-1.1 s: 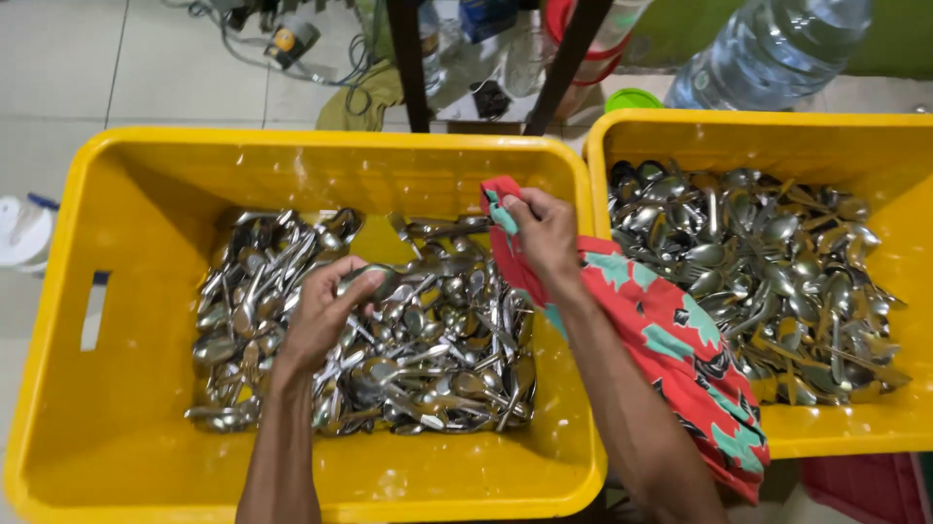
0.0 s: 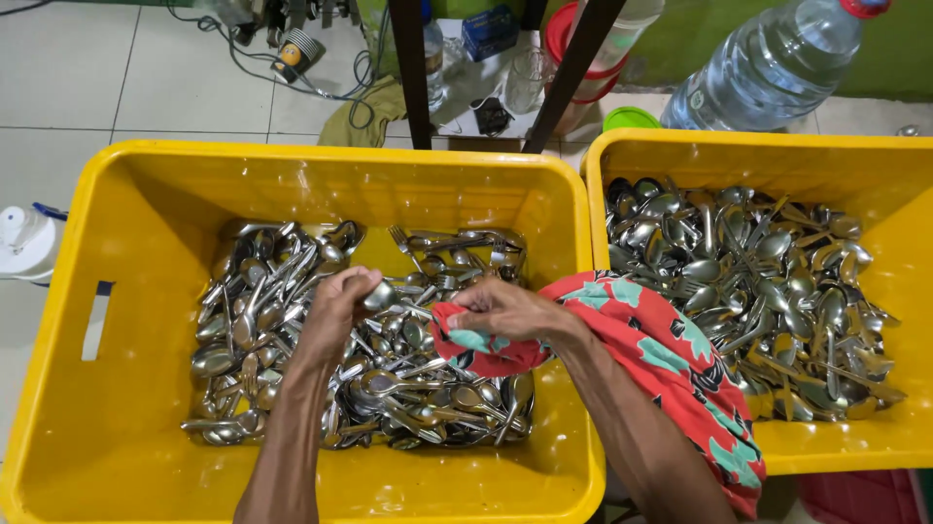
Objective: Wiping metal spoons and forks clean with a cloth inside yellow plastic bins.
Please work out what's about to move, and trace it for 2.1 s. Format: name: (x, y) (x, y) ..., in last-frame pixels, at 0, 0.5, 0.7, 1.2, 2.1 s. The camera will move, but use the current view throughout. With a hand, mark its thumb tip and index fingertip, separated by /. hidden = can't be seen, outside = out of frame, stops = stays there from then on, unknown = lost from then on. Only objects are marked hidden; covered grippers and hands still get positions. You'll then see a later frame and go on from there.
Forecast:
metal spoon: (408, 307) (399, 301) (407, 261) (448, 208) (450, 266)
left hand: (374, 274)/(379, 288) (358, 273)/(364, 285) (364, 264)/(392, 274) (486, 311)/(472, 337) (430, 287)/(451, 304)
right hand: (452, 324)/(457, 338) (446, 319)/(449, 333) (450, 286)/(449, 301) (475, 246)/(469, 259) (449, 261)/(445, 264)

